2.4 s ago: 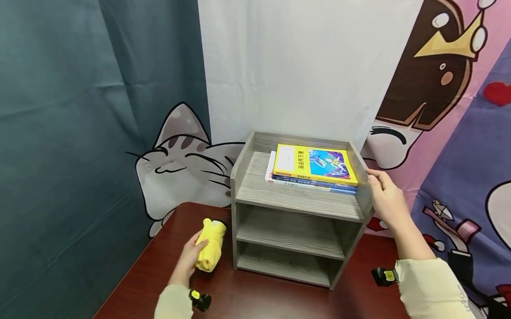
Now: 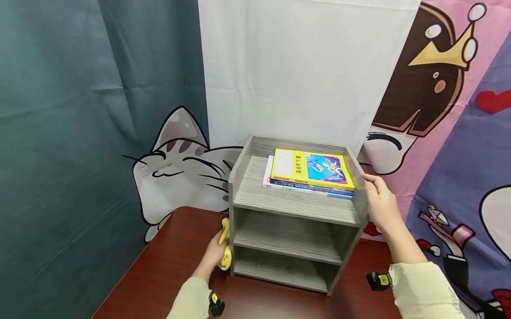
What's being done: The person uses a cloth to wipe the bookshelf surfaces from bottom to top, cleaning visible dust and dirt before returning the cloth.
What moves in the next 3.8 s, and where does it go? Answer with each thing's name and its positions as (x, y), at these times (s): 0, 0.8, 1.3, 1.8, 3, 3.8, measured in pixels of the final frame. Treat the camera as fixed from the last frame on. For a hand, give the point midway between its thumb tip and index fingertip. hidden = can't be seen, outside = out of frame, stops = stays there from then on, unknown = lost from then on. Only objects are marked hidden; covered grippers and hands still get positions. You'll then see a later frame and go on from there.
yellow cleaning cloth: (226, 245) (224, 208) (225, 183) (225, 167) (296, 189) (407, 207)
left hand: (225, 233) (224, 194) (224, 171) (221, 156) (287, 179) (226, 176)
right hand: (368, 177) (368, 177) (368, 177) (369, 178) (313, 189) (410, 203)

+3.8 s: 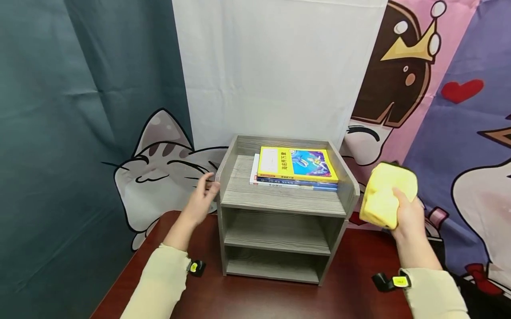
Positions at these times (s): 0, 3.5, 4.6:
yellow cleaning cloth: (387, 195) (363, 207) (374, 184)
right hand: (390, 191) (355, 193) (373, 176)

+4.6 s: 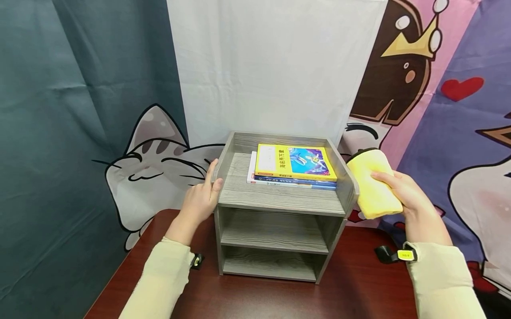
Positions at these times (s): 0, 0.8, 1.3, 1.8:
yellow cleaning cloth: (374, 183) (387, 211) (344, 262) hidden
left hand: (217, 170) (217, 171) (216, 184) (216, 185)
right hand: (373, 175) (391, 204) (349, 253) unknown

